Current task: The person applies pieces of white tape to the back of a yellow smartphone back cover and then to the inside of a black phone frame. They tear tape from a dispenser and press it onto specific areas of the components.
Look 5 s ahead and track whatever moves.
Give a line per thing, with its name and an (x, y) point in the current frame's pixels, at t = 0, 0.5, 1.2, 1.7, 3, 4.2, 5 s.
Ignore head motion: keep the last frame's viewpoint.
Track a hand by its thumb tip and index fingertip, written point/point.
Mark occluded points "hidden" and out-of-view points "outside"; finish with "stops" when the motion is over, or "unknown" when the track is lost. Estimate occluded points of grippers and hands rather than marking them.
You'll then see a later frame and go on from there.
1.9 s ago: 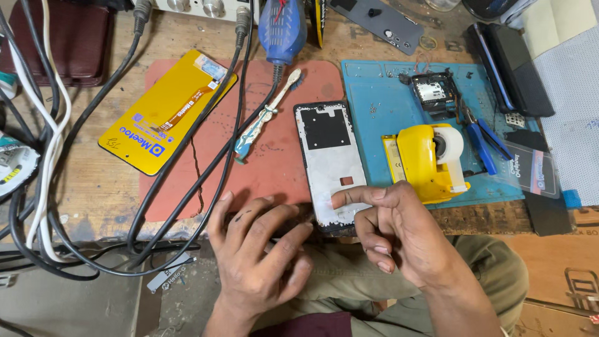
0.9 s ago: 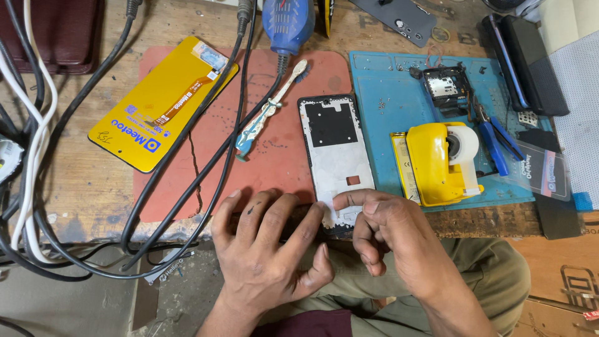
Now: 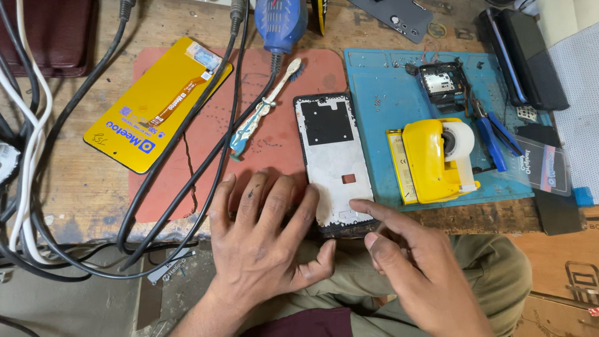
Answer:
piece of white tape: hidden hidden hidden (459, 193) (329, 198) (346, 214) (339, 210)
left hand: (327, 237)/(307, 191) (326, 228)/(316, 186) (413, 201)/(450, 113) (407, 204)/(446, 116) (287, 226)/(288, 205) (332, 236)/(316, 179) (336, 237)/(317, 179)
right hand: (376, 245)/(358, 209) (372, 236)/(352, 206) (476, 169)/(458, 174) (475, 189)/(478, 203) (382, 185)/(334, 202) (425, 209)/(359, 218) (418, 196)/(354, 215)

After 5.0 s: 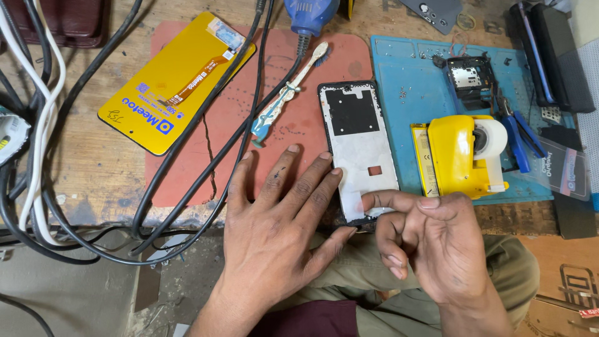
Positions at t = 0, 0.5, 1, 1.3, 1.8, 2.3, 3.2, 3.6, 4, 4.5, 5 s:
left hand: (348, 231)/(332, 171) (348, 231)/(332, 171) (347, 232)/(330, 170) (347, 232)/(329, 172) (342, 235)/(345, 209) (341, 233)/(344, 208) (345, 232)/(332, 170) (349, 231)/(323, 165) (351, 229)/(324, 164) (344, 224)/(342, 192) (338, 224)/(334, 188)
right hand: (433, 193)/(364, 209) (427, 189)/(360, 201) (421, 194)/(357, 200) (414, 201)/(358, 202) (404, 208)/(356, 203) (391, 217)/(358, 203) (375, 227)/(369, 190) (356, 237)/(345, 195) (367, 239)/(348, 185) (399, 247)/(383, 207) (392, 247)/(381, 205)

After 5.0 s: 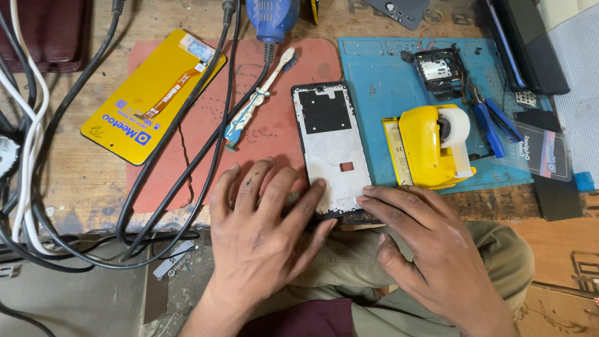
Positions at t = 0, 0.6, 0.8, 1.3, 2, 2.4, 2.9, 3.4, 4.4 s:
piece of white tape: hidden hidden hidden (480, 176) (440, 197) (439, 230) (400, 245) (394, 252) (314, 120)
left hand: (325, 221)/(318, 186) (398, 216)/(385, 111) (430, 198)/(449, 87) (423, 193)/(451, 101) (431, 191)/(456, 94) (408, 232)/(394, 204) (398, 271)/(395, 259) (392, 279)/(388, 263) (335, 210)/(317, 179)
right hand: (380, 241)/(366, 200) (518, 162)/(494, 160) (489, 161)/(468, 163) (494, 170)/(498, 185) (448, 199)/(444, 197) (461, 252)/(443, 239) (437, 255)/(424, 214) (409, 249)/(392, 247) (322, 123)/(324, 111)

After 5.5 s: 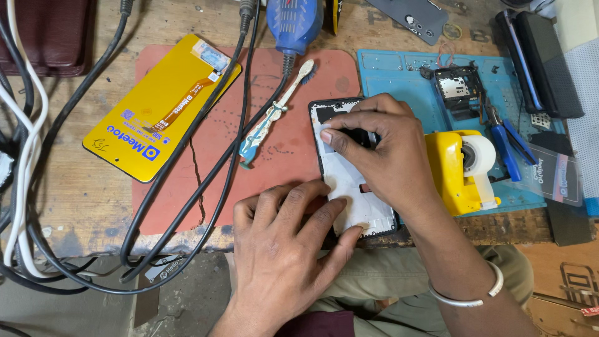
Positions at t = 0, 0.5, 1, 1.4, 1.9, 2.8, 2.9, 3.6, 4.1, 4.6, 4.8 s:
piece of white tape: hidden hidden hidden hidden hidden (457, 186) (457, 186) (446, 207) (429, 214) (331, 149) (332, 145)
left hand: (356, 234)/(340, 201) (354, 232)/(341, 202) (355, 229)/(342, 202) (356, 228)/(342, 202) (349, 221)/(337, 186) (434, 211)/(466, 133) (435, 210)/(466, 130) (433, 208)/(464, 132) (381, 192)/(384, 136) (338, 203)/(322, 187) (340, 206)/(325, 188)
right hand: (326, 141)/(332, 123) (324, 129)/(344, 105) (322, 128)/(340, 106) (326, 151)/(344, 107) (341, 121)/(357, 88) (475, 177)/(470, 185) (475, 175)/(472, 183) (461, 205)/(458, 212) (442, 225)/(441, 213) (338, 156)/(342, 148) (339, 150)/(341, 142)

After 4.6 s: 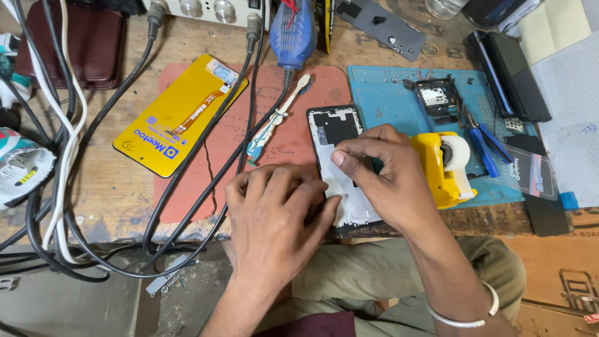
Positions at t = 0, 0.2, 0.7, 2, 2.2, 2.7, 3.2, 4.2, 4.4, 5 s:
piece of white tape: (328, 155) (326, 150) (325, 142) stops
left hand: (335, 202)/(320, 187) (337, 204)/(323, 188) (339, 205)/(325, 189) (339, 206)/(324, 188) (338, 208)/(324, 187) (338, 210)/(327, 191) (340, 206)/(328, 189) (359, 205)/(342, 163) (422, 213)/(427, 132) (424, 207)/(451, 137)
right hand: (334, 161)/(338, 154) (335, 156)/(337, 149) (333, 152)/(335, 139) (326, 154)/(336, 141) (325, 153)/(350, 117) (322, 143)/(343, 121) (328, 128)/(354, 116) (516, 164)/(501, 164) (486, 179)/(463, 183) (456, 181)/(456, 187)

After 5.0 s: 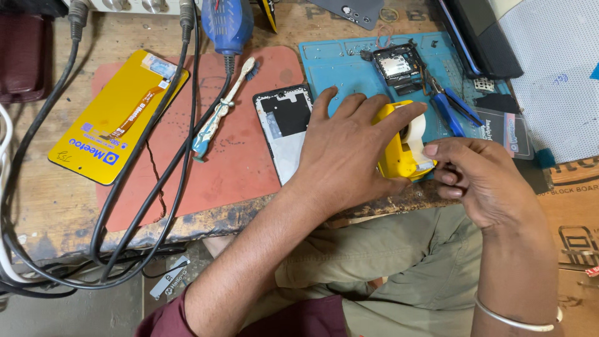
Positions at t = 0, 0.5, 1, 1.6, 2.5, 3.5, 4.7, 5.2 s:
piece of white tape: (424, 163) (430, 158) (430, 188) (415, 197) (348, 184) (345, 200) (329, 177) (329, 177)
left hand: (401, 182)/(419, 106) (400, 187)/(418, 102) (402, 186)/(418, 101) (404, 181)/(409, 87) (335, 194)/(334, 181) (335, 207)/(332, 196) (326, 182)/(319, 173) (329, 189)/(319, 173)
right hand: (435, 151)/(436, 157) (447, 147)/(446, 156) (448, 181)/(444, 186) (426, 200)/(423, 192) (415, 230)/(406, 194) (347, 232)/(360, 196) (356, 235)/(355, 195) (339, 246)/(338, 201)

